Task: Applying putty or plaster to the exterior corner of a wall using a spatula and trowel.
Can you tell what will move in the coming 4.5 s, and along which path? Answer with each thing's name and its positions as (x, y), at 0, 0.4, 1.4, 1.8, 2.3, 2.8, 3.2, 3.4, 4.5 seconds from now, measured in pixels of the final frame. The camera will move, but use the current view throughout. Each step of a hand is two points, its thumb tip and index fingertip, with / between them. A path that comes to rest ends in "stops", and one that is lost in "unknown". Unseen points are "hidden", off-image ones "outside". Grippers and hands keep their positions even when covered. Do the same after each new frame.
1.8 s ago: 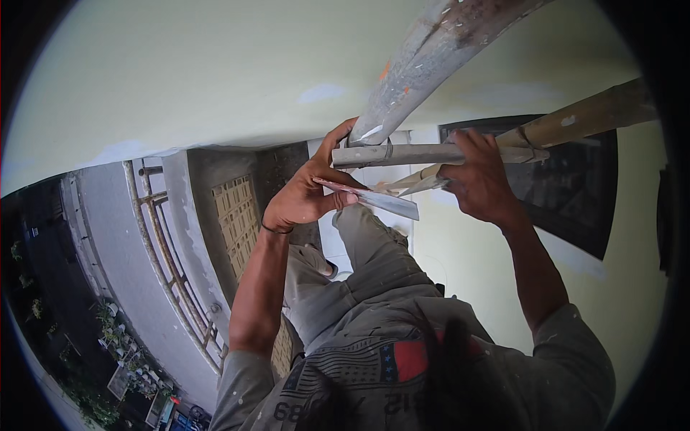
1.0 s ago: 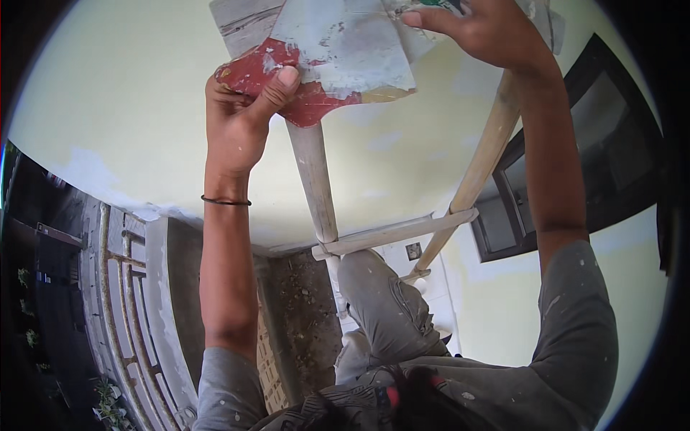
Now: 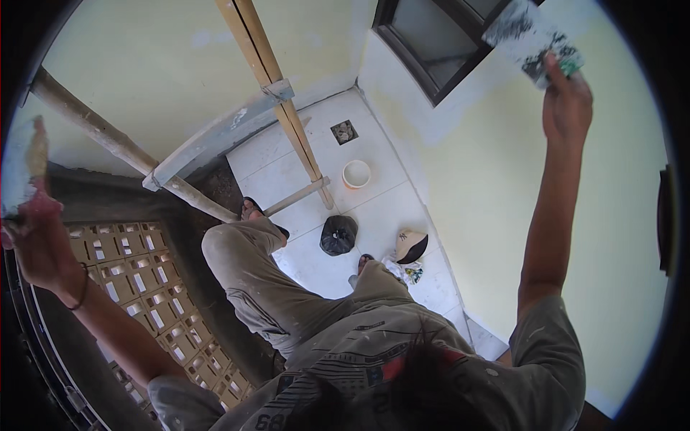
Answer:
wide red-handled scraper: hidden (263, 307) (326, 280) (326, 280) (324, 274) (322, 272) (326, 254) (333, 217) (159, 276)
green-handled putty knife: (534, 45) (418, 273) (357, 172) (352, 169) (351, 181) (354, 178) (369, 169) (379, 164) (289, 162)
right hand: (518, 92)/(518, 84) (422, 269)/(422, 267) (359, 176)/(361, 175) (356, 171)/(356, 172) (357, 181)/(355, 181) (357, 181)/(355, 180) (373, 173)/(372, 170) (383, 169)/(382, 166) (309, 149)/(302, 142)

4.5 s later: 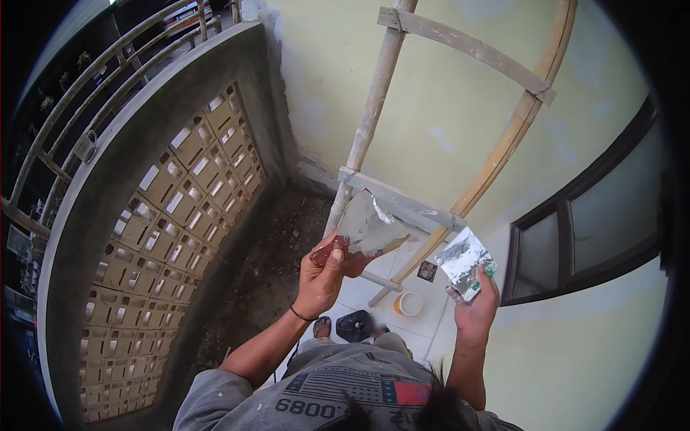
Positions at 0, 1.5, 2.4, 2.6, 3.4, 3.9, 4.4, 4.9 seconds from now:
wide red-handled scraper: (364, 234) (275, 329) outside outside outside outside outside outside
green-handled putty knife: (466, 262) (354, 272) outside outside outside hidden hidden hidden
left hand: (339, 251)/(348, 230) (260, 345)/(265, 328) outside outside outside outside outside outside
right hand: (481, 266)/(477, 260) (358, 276)/(351, 263) (327, 402)/(325, 398) (277, 415)/(279, 413) outside outside outside outside

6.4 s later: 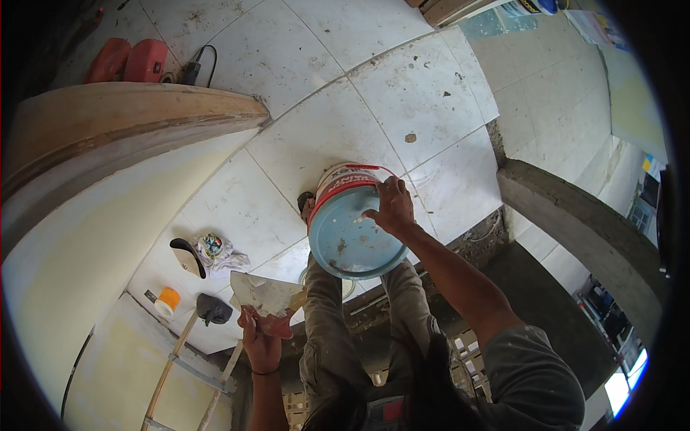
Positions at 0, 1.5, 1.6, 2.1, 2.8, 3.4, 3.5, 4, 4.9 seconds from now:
wide red-handled scraper: (267, 302) (245, 277) (255, 309) (295, 346) (292, 363) (281, 367) (280, 363) (283, 355) (290, 347)
blue bucket lid: (358, 231) (367, 261) (363, 260) (353, 279) (339, 246) (350, 256) (353, 253) (357, 258) (342, 238)
left hand: (248, 318)/(249, 302) (230, 289)/(233, 270) (246, 326)/(247, 310) (287, 364)/(285, 350) (288, 377)/(286, 365) (277, 378)/(276, 368) (275, 377)/(275, 365) (276, 369)/(276, 356) (285, 366)/(284, 353)
right hand: (369, 217)/(380, 186) (367, 228)/(376, 217) (372, 226)/(381, 219) (352, 249)/(371, 245) (328, 211)/(347, 211) (360, 233)/(377, 233) (362, 234)/(379, 234) (365, 231)/(373, 230) (333, 210)/(337, 202)

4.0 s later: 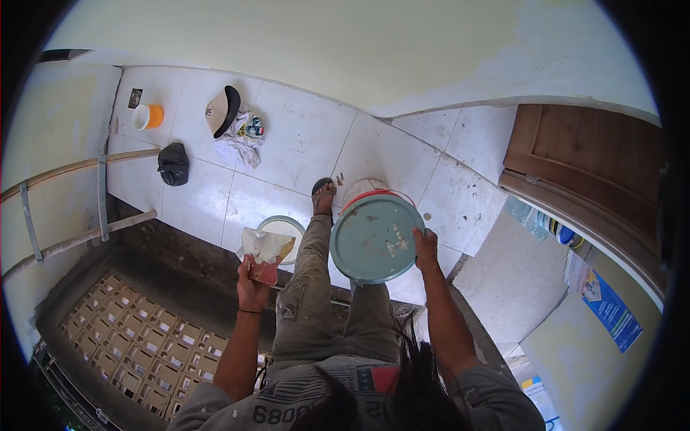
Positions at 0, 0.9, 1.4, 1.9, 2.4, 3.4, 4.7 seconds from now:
wide red-handled scraper: (264, 253) (271, 252) (247, 266) (242, 261) (240, 244) (243, 219) (243, 239)
blue bucket lid: (376, 238) (382, 220) (347, 175) (356, 160) (343, 169) (273, 197) (269, 209)
left hand: (246, 260)/(255, 249) (248, 265)/(255, 254) (231, 276)/(236, 266) (223, 268)/(230, 260) (224, 249)/(230, 240) (224, 228)/(229, 217) (228, 245)/(231, 234)
right hand: (415, 227)/(412, 231) (419, 202)/(417, 201) (388, 164)/(398, 165) (348, 188)/(348, 183) (331, 189)/(332, 184) (279, 236)/(278, 236) (372, 199)/(375, 194)

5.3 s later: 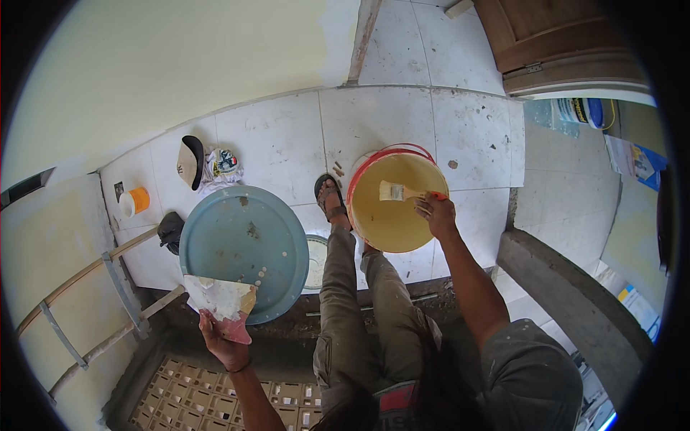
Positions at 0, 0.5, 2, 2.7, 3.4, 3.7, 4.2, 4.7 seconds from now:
wide red-handled scraper: (224, 306) (207, 371) (156, 279) (176, 264) (179, 264) (174, 266) (170, 268) (175, 260)
blue bucket lid: (244, 254) (208, 318) (149, 259) (170, 245) (173, 246) (168, 248) (165, 251) (168, 241)
wooden paintbrush with orange tip: (408, 193) (427, 205) (115, 203) (122, 198) (127, 196) (127, 200) (130, 197) (127, 184)
left hand: (200, 323)/(204, 305) (191, 390)/(188, 372) (157, 292)/(159, 287) (178, 275)/(180, 270) (181, 276)/(185, 274) (176, 276)/(179, 273) (172, 276)/(175, 272) (180, 274)/(180, 270)
right hand: (427, 193)/(424, 192) (446, 207)/(440, 207) (114, 194)/(116, 193) (120, 195)/(121, 194) (122, 189)/(127, 188) (123, 194)/(126, 193) (125, 191)/(127, 189) (130, 186)/(135, 188)

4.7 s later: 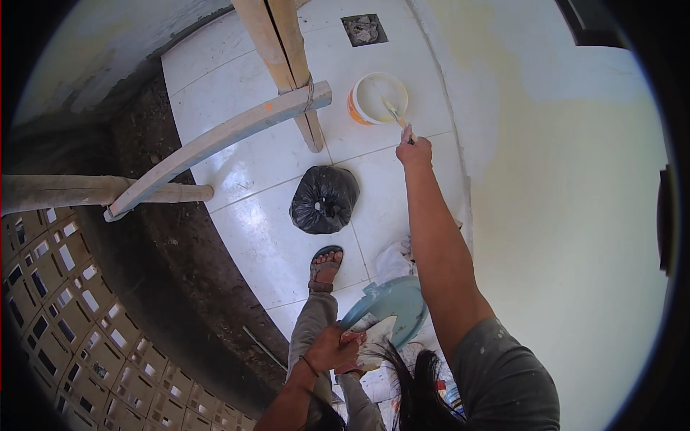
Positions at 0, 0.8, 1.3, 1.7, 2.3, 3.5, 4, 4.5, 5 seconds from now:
wide red-handled scraper: (371, 340) (361, 354) (404, 395) (419, 409) (412, 406) (435, 415) (434, 412) (436, 413) (440, 413)
green-handled putty knife: hidden hidden (411, 374) (436, 394) (429, 391) (447, 402) (447, 399) (448, 399) (453, 399)
blue bucket lid: (385, 315) (381, 334) (431, 377) (423, 403) (414, 390) (441, 412) (441, 410) (442, 411) (447, 412)
wooden paintbrush with orange tip: (398, 119) (439, 212) (467, 389) (426, 424) (407, 368) (449, 427) (450, 427) (450, 429) (440, 425)
left hand: (343, 341)/(347, 338) (350, 353)/(349, 351) (401, 387)/(396, 392) (428, 404)/(427, 403) (425, 400)/(421, 399) (441, 408)/(438, 410) (440, 406)/(436, 409) (441, 406)/(439, 408) (448, 404)/(446, 406)
right hand: (396, 130)/(387, 135) (460, 222)/(450, 219) (473, 402)/(468, 397) (425, 429)/(424, 428) (408, 368)/(409, 365) outside/(451, 428) outside/(449, 429) outside (446, 429)/(442, 426)

